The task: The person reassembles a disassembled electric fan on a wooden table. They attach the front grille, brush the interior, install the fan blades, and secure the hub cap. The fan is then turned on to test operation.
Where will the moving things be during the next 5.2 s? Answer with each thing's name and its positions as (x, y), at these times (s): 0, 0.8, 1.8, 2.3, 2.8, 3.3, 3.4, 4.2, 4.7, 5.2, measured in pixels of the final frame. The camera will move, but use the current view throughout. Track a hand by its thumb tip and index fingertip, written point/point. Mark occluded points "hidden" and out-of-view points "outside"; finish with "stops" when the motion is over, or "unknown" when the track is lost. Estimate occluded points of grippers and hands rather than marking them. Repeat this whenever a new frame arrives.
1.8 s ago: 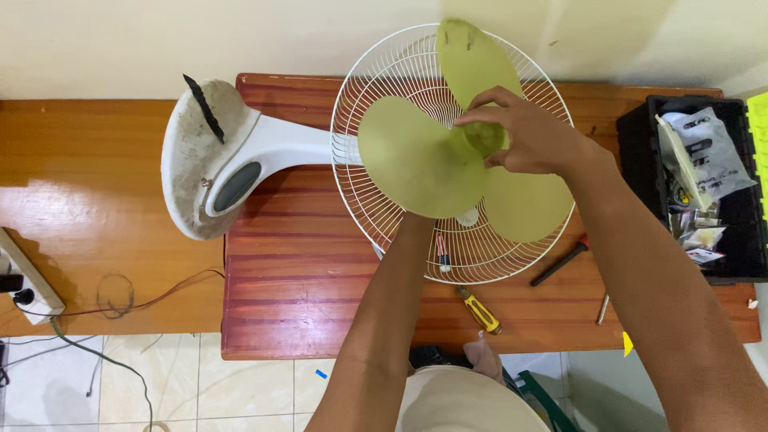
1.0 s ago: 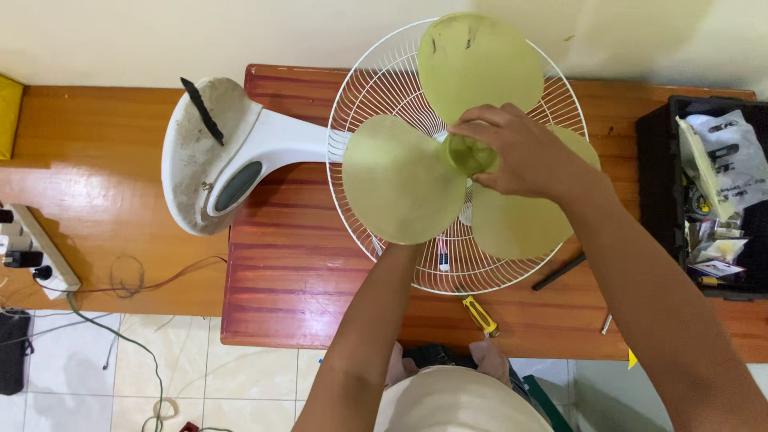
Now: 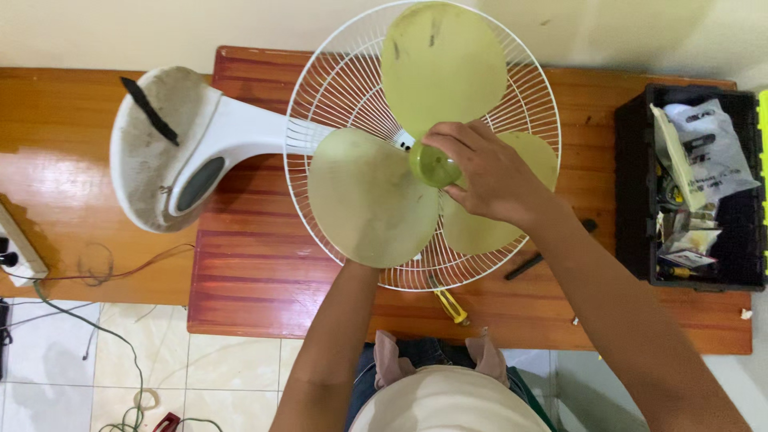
green three-blade fan propeller: (433, 162) (431, 157) (424, 144) (426, 141) (427, 148) stops
white electric fan body with wire grille: (316, 138) (310, 128) (292, 165) (289, 168) (270, 194) stops
left hand: (410, 166)/(393, 149) (409, 169)/(395, 151) (416, 170)/(405, 148) (418, 183)/(407, 156) (427, 176)/(423, 123) (410, 170)/(409, 141) (404, 146)/(411, 127) (403, 150)/(402, 148) (421, 172)/(418, 132) (419, 173)/(418, 134)
right hand: (444, 193)/(425, 141) (439, 187)/(421, 133) (429, 177)/(420, 121) (425, 175)/(422, 122) (426, 172)/(431, 130) (430, 155)/(433, 149) (434, 152)/(435, 149) stops

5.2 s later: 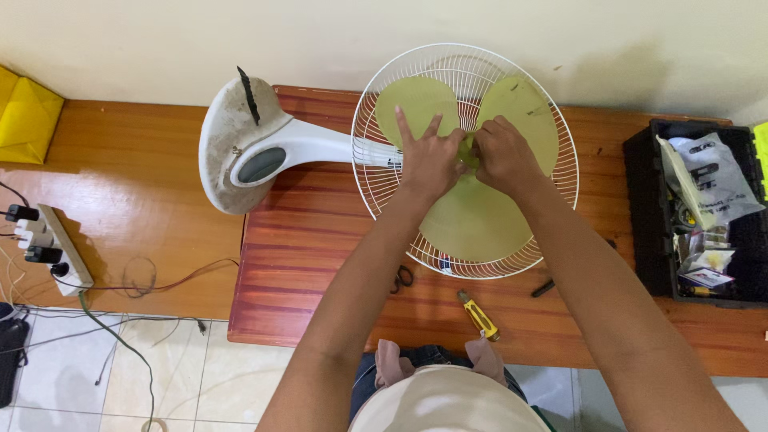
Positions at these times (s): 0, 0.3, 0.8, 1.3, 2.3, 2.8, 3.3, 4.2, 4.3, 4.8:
green three-blade fan propeller: (467, 150) (472, 152) (481, 173) (473, 150) stops
white electric fan body with wire grille: (367, 151) (367, 151) (362, 151) (373, 158) (371, 149) (383, 142) (372, 148) (361, 149) stops
white hub cap: hidden hidden hidden hidden (471, 223) (467, 222) (614, 152) (471, 145) stops
left hand: (462, 171)/(462, 136) (370, 128)/(360, 93) (380, 130)/(374, 98) (357, 128)/(354, 102) (359, 123)/(353, 98) (401, 129)/(399, 106) (394, 139)/(390, 123) (473, 172)/(462, 136) stops
right hand: (478, 158)/(479, 152) (477, 167)/(470, 142) (469, 157)/(484, 130) (467, 162)/(483, 134) (589, 121)/(588, 111) (546, 240)/(553, 240) (612, 151)/(631, 143) (469, 151)/(483, 145) (470, 152)/(478, 140) (470, 162)/(473, 128)

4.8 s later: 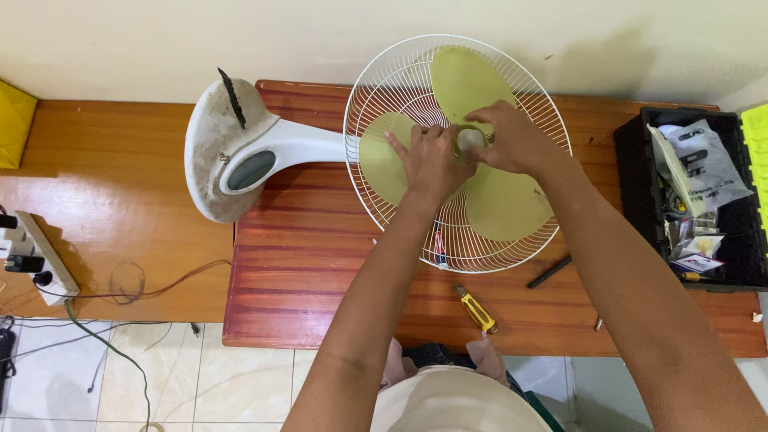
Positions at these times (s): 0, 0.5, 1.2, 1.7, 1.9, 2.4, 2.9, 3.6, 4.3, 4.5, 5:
black brush with red collar: (558, 265) (558, 265) (558, 265) (558, 265) (558, 265) (558, 265) (558, 265) (574, 263) (539, 165) (538, 179) (577, 166)
left hand: (473, 168)/(456, 131) (472, 169)/(458, 133) (472, 169)/(455, 130) (470, 167)/(454, 131) (469, 163)/(449, 135) (462, 156)/(447, 135) (468, 156)/(446, 129) (470, 161)/(440, 134) (467, 170)/(448, 129) stops
right hand: (468, 157)/(471, 123) (474, 133)/(483, 120) (474, 137)/(495, 137) (477, 149)/(468, 132) (460, 140)/(483, 136) (459, 135)/(479, 128) (455, 138)/(465, 126) (570, 263)/(575, 260) (550, 163)/(544, 156) (545, 177)/(535, 172) (569, 165)/(553, 169)

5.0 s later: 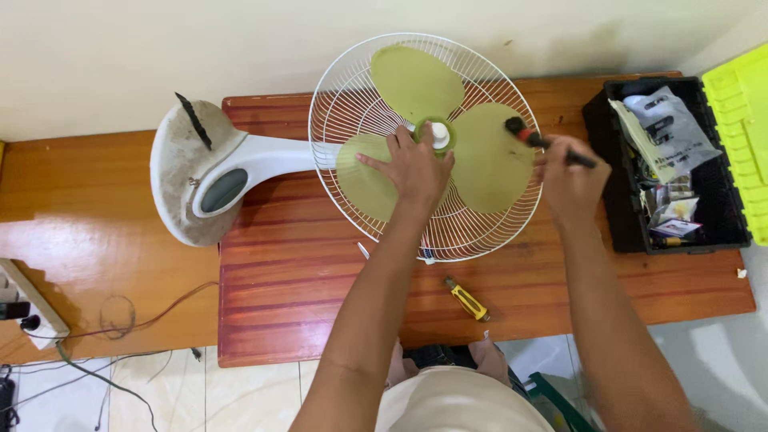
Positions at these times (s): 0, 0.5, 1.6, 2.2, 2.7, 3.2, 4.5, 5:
black brush with red collar: (550, 144) (469, 96) (463, 72) (501, 93) (498, 117) (508, 164) (517, 113) (473, 112)
left hand: (450, 159)/(424, 125) (451, 164)/(431, 125) (451, 153)/(430, 119) (450, 153)/(425, 125) (427, 169)/(399, 137) (423, 164)/(396, 133) (394, 140)/(387, 123) (391, 146)/(342, 125)
right hand: (543, 144)/(528, 150) (470, 95)/(462, 93) (462, 70)/(454, 69) (486, 86)/(482, 97) (477, 120)/(476, 117) (494, 150)/(499, 150) (502, 96)/(502, 108) (455, 113)/(461, 122)

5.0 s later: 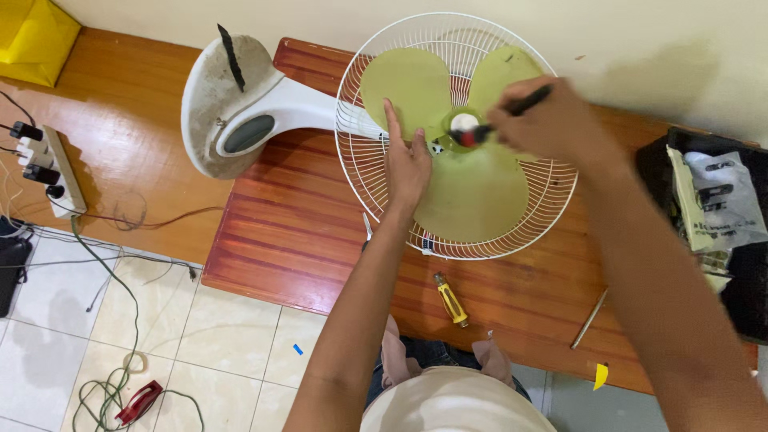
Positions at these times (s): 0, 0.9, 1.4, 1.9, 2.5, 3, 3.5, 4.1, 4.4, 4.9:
green three-blade fan propeller: (463, 128) (459, 134) (459, 132) (462, 130) (472, 136) (469, 136) (471, 135) (479, 143) (470, 151) (503, 84)
white electric fan body with wire grille: (359, 120) (359, 120) (359, 120) (359, 120) (359, 120) (359, 120) (366, 125) (374, 128) (365, 131) (357, 108)
white hub cap: (464, 125) (464, 125) (464, 125) (464, 125) (464, 125) (464, 125) (476, 132) (481, 141) (472, 150) (503, 84)
black brush with red collar: (504, 113) (461, 67) (428, 75) (579, 70) (638, 194) (548, 252) (546, 255) (542, 258) stops
left hand: (421, 132)/(379, 98) (421, 145)/(367, 120) (422, 140)/(373, 118) (422, 138)/(372, 115) (433, 136)/(387, 96) (487, 155)/(466, 129) (477, 144)/(471, 124) (339, 102)/(335, 70) (321, 151)/(343, 107) (358, 92)/(349, 62)
right hand: (493, 115)/(497, 126) (461, 57)/(462, 64) (441, 62)/(438, 72) (580, 55)/(575, 59) (662, 201)/(653, 203) (583, 241)/(563, 241) (557, 218)/(560, 207) (537, 226)/(526, 215) (528, 234)/(527, 223) (653, 161)/(653, 152)

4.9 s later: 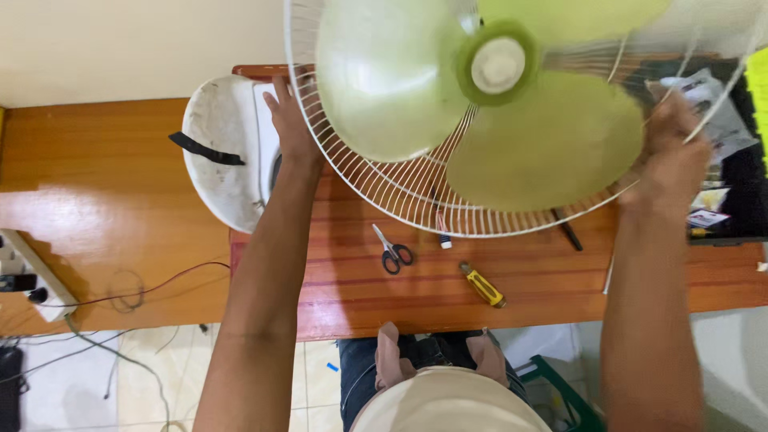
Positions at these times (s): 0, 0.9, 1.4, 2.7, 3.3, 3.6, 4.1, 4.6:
green three-blade fan propeller: (497, 65) (383, 25) (410, 23) (423, 66) stops
white electric fan body with wire grille: (348, 126) (374, 143) (382, 135) (380, 131) (385, 124) stops
white hub cap: (498, 65) (381, 24) (411, 17) (429, 72) stops
left hand: (338, 108)/(320, 80) (182, 140)/(185, 115) (177, 92)/(139, 72) (228, 141)/(183, 111) (245, 160)/(178, 134) (401, 188)/(387, 173) (475, 190)/(464, 181) (453, 218)/(442, 207)
right hand: (661, 105)/(659, 96) outside (537, 43)/(528, 28) (415, 159)/(401, 137) (423, 156)/(414, 127) (405, 198)/(403, 183) (539, 174)/(540, 163) (504, 186)/(499, 177)

